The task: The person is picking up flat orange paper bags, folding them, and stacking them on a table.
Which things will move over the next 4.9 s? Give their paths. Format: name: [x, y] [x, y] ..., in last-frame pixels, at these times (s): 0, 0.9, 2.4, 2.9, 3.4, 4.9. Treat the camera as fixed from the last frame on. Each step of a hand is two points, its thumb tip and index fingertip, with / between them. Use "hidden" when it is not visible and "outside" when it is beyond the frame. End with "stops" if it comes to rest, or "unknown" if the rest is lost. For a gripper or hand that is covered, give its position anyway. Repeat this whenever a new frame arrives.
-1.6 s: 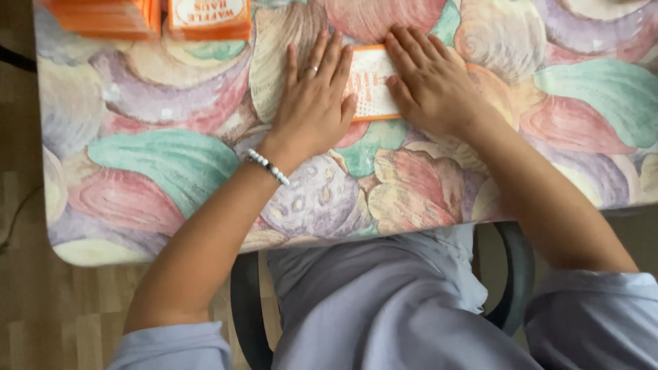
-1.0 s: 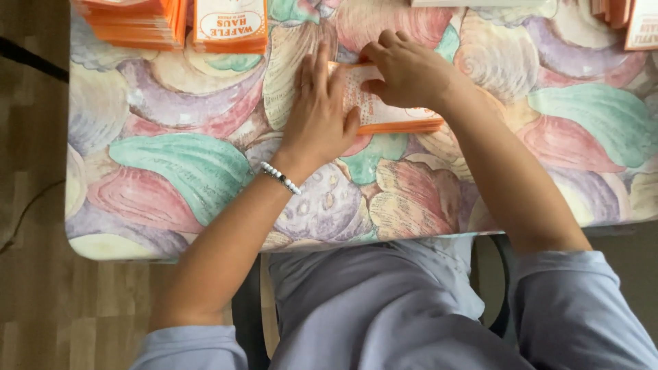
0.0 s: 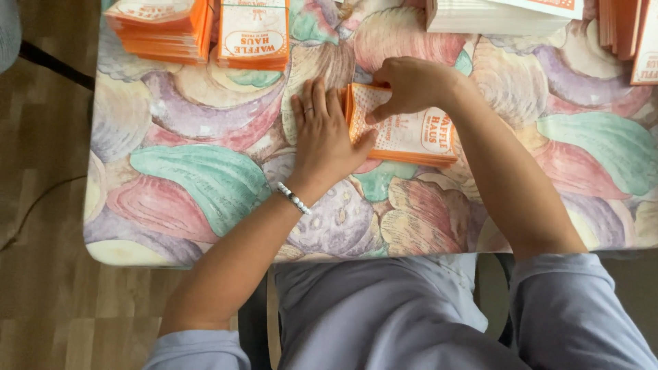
loose stack of orange paper bags: [401, 125] [400, 121] [397, 63] [400, 58] [395, 56] [395, 54]
left hand: [374, 132]/[336, 91] [370, 118]/[332, 78] [373, 48]/[372, 42] [384, 32]/[382, 38] [371, 29]/[375, 25] [346, 26]/[371, 28]
right hand: [369, 121]/[388, 99] [368, 113]/[394, 96] [459, 69]/[448, 13] [457, 45]/outside [442, 40]/outside [381, 100]/[390, 69]

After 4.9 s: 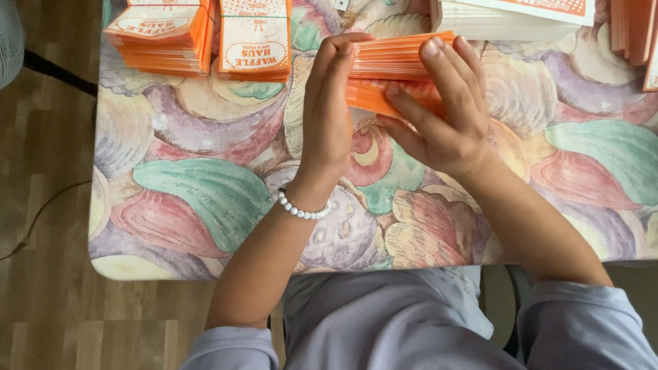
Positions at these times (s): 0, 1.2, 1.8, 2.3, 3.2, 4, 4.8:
loose stack of orange paper bags: [396, 74] [391, 79] [393, 76] [408, 94] [360, 118] [384, 140] [385, 129]
left hand: [345, 48]/[372, 48] [351, 58]/[369, 50] [387, 114]/[373, 67] [414, 105]/[376, 84] [343, 83]/[334, 64] [337, 147]/[324, 132] [341, 142]/[337, 144]
right hand: [383, 118]/[391, 88] [408, 94]/[385, 81] [386, 95]/[413, 50] [422, 117]/[428, 82] [394, 110]/[384, 93] [428, 136]/[421, 120] [431, 118]/[423, 91]

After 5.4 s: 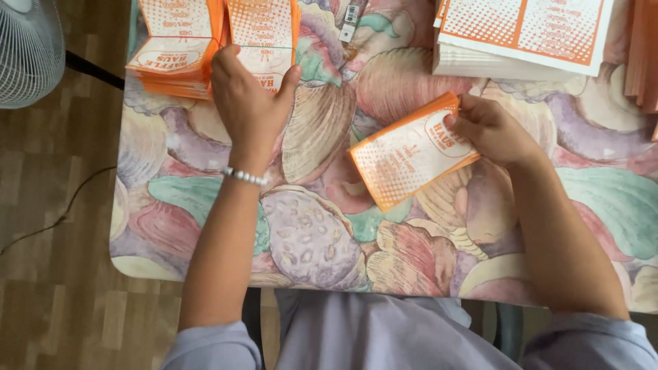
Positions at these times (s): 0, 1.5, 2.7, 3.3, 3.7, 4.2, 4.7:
loose stack of orange paper bags: [413, 151] [418, 133] [377, 143] [423, 137] [436, 141] [444, 143] [466, 138]
rubber-banded bundle of orange paper bags: [263, 46] [361, 179] [340, 218] stops
left hand: [296, 68]/[240, 52] [357, 209]/[363, 140] [325, 163]/[316, 149] [346, 153]/[342, 159] [352, 147]/[341, 149] [369, 147]/[348, 140] [355, 141]/[353, 149]
right hand: [447, 120]/[436, 115] [457, 123]/[451, 116] [421, 123]/[415, 115] [463, 123]/[455, 108] [469, 122]/[458, 111] [472, 115]/[463, 110] [497, 108]/[484, 100]

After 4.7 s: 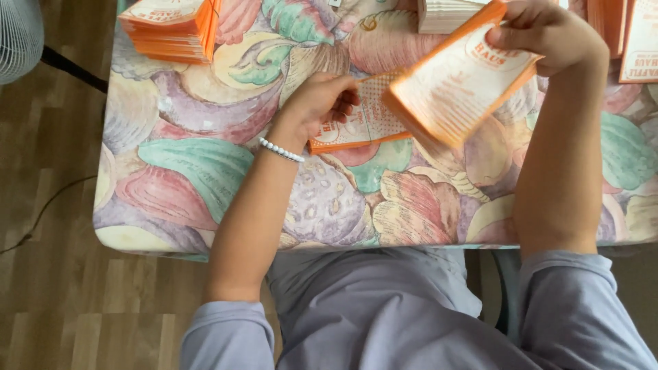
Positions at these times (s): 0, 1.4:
loose stack of orange paper bags: [463, 78] [407, 83]
left hand: [357, 85]/[356, 92] [373, 134]/[371, 130]
right hand: [489, 41]/[476, 38] [434, 49]/[429, 46]

